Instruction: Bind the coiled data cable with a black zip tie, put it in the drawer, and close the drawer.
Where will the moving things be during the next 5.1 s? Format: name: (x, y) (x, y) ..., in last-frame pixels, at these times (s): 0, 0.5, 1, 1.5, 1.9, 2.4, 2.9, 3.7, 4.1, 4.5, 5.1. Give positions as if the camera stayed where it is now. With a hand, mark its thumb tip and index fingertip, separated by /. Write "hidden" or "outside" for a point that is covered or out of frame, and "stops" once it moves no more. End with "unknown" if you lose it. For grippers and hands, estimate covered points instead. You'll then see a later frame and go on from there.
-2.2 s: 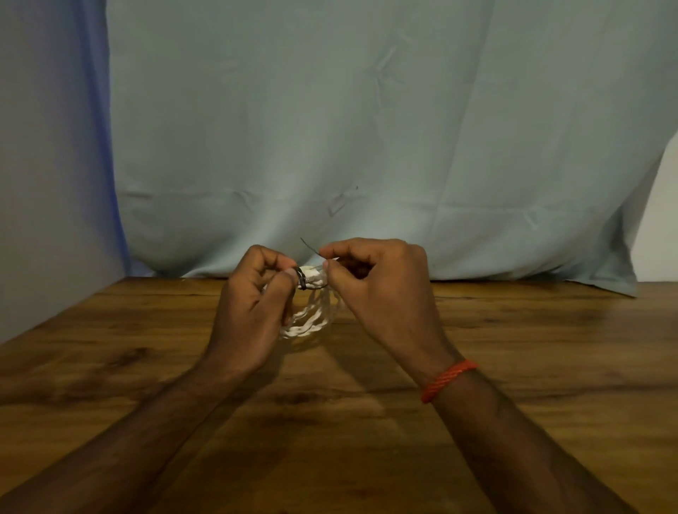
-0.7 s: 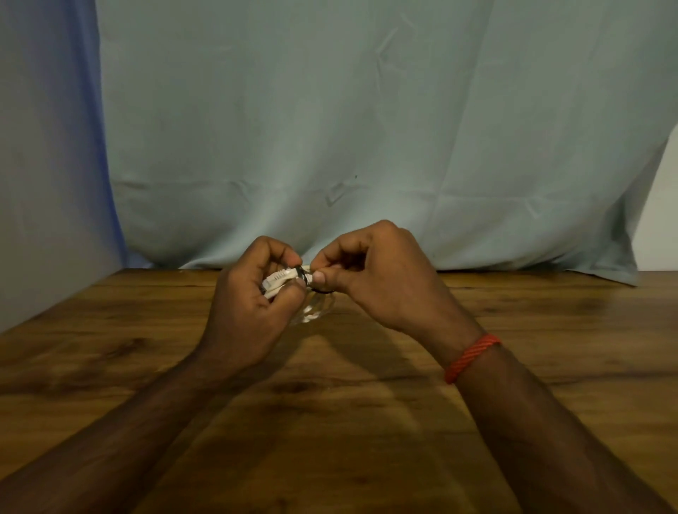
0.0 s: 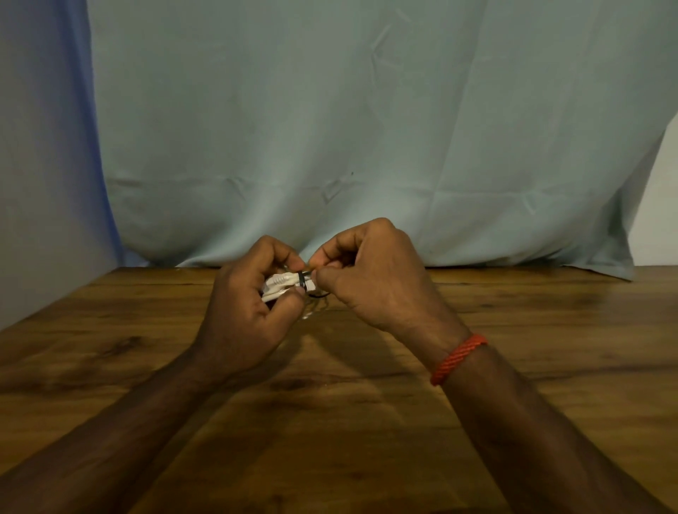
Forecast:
coiled white data cable: (292, 286) (291, 285) (290, 287) (288, 289) (290, 291) (298, 314) (297, 313) (298, 314) (300, 315) (295, 315) (295, 316)
black zip tie: (304, 282) (306, 281) (304, 286) (301, 282) (301, 284) (299, 290) (297, 295) (300, 301) (298, 303) (291, 301) (293, 308)
left hand: (301, 284)/(301, 269) (307, 284)/(303, 271) (306, 284)/(300, 273) (307, 280)/(299, 272) (307, 289)/(303, 273) (286, 275)/(293, 285) (283, 278)/(298, 283) (287, 283)/(305, 289) (289, 283)/(304, 292) (277, 282)/(292, 272) (327, 313)/(299, 247)
right hand: (320, 272)/(312, 271) (304, 277)/(316, 275) (309, 279)/(309, 278) (303, 288)/(309, 274) (304, 297)/(313, 282) (289, 299)/(302, 283) (294, 305)/(307, 290) (303, 289)/(311, 262) (294, 285)/(316, 278) (296, 294)/(293, 272) (304, 304)/(296, 279)

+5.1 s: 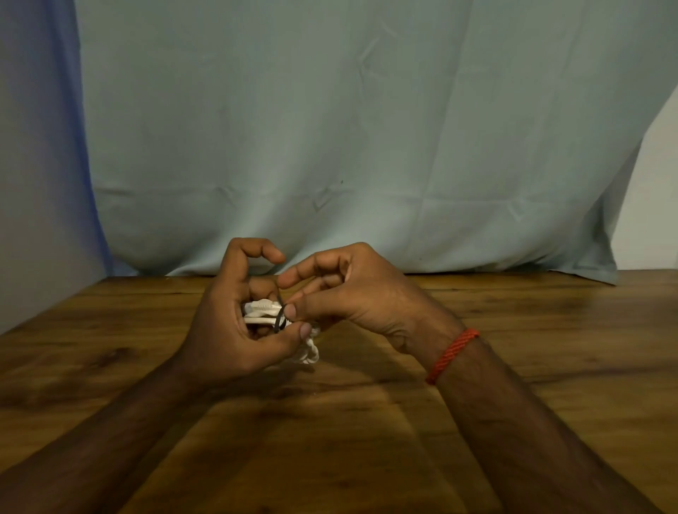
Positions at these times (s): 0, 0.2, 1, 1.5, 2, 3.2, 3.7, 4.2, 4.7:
coiled white data cable: (282, 325) (281, 328) (293, 338) (324, 348) (299, 329) (432, 357) hidden hidden hidden
black zip tie: (280, 318) (279, 320) (294, 293) (312, 306) (284, 288) (419, 308) hidden hidden hidden
left hand: (314, 323)/(286, 257) (310, 321)/(285, 264) (305, 300)/(296, 265) (324, 330)/(323, 323) (302, 310)/(281, 305) (444, 364)/(433, 297) outside unknown
right hand: (291, 314)/(283, 289) (289, 314)/(285, 304) (297, 248)/(297, 262) (326, 243)/(325, 262) (310, 252)/(313, 261) (407, 323)/(398, 311) outside unknown

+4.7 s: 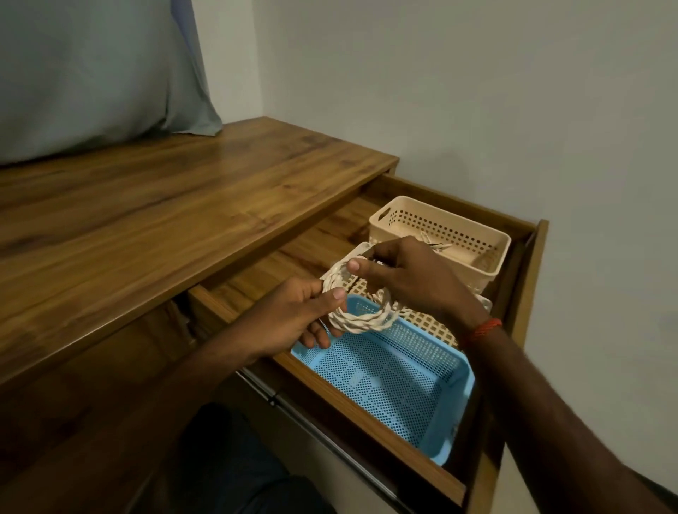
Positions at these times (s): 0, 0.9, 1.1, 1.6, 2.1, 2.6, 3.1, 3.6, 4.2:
coiled white data cable: (360, 296) (373, 377) (392, 372) (392, 372) (392, 372) (392, 372) (392, 372) hidden hidden
black zip tie: (353, 284) (393, 346) (401, 358) (401, 358) (401, 358) (401, 358) (401, 358) hidden hidden
wooden drawer: (387, 313) (387, 313) (387, 313) (387, 321) (371, 310) (342, 281) (317, 262) (294, 249) (284, 240)
left hand: (345, 291)/(350, 308) (365, 366)/(330, 355) (378, 357)/(348, 339) (383, 448)/(378, 410) (340, 417)/(343, 382) (345, 348)/(334, 285) (272, 309)/(258, 224) (228, 268)/(217, 239) (217, 271)/(212, 237)
right hand: (349, 260)/(356, 273) (362, 358)/(390, 350) (379, 332)/(391, 311) (492, 309)/(502, 303) (472, 290)/(478, 281) (391, 245)/(398, 248) (332, 218)/(342, 217) (289, 254)/(294, 229) (258, 256)/(272, 226)

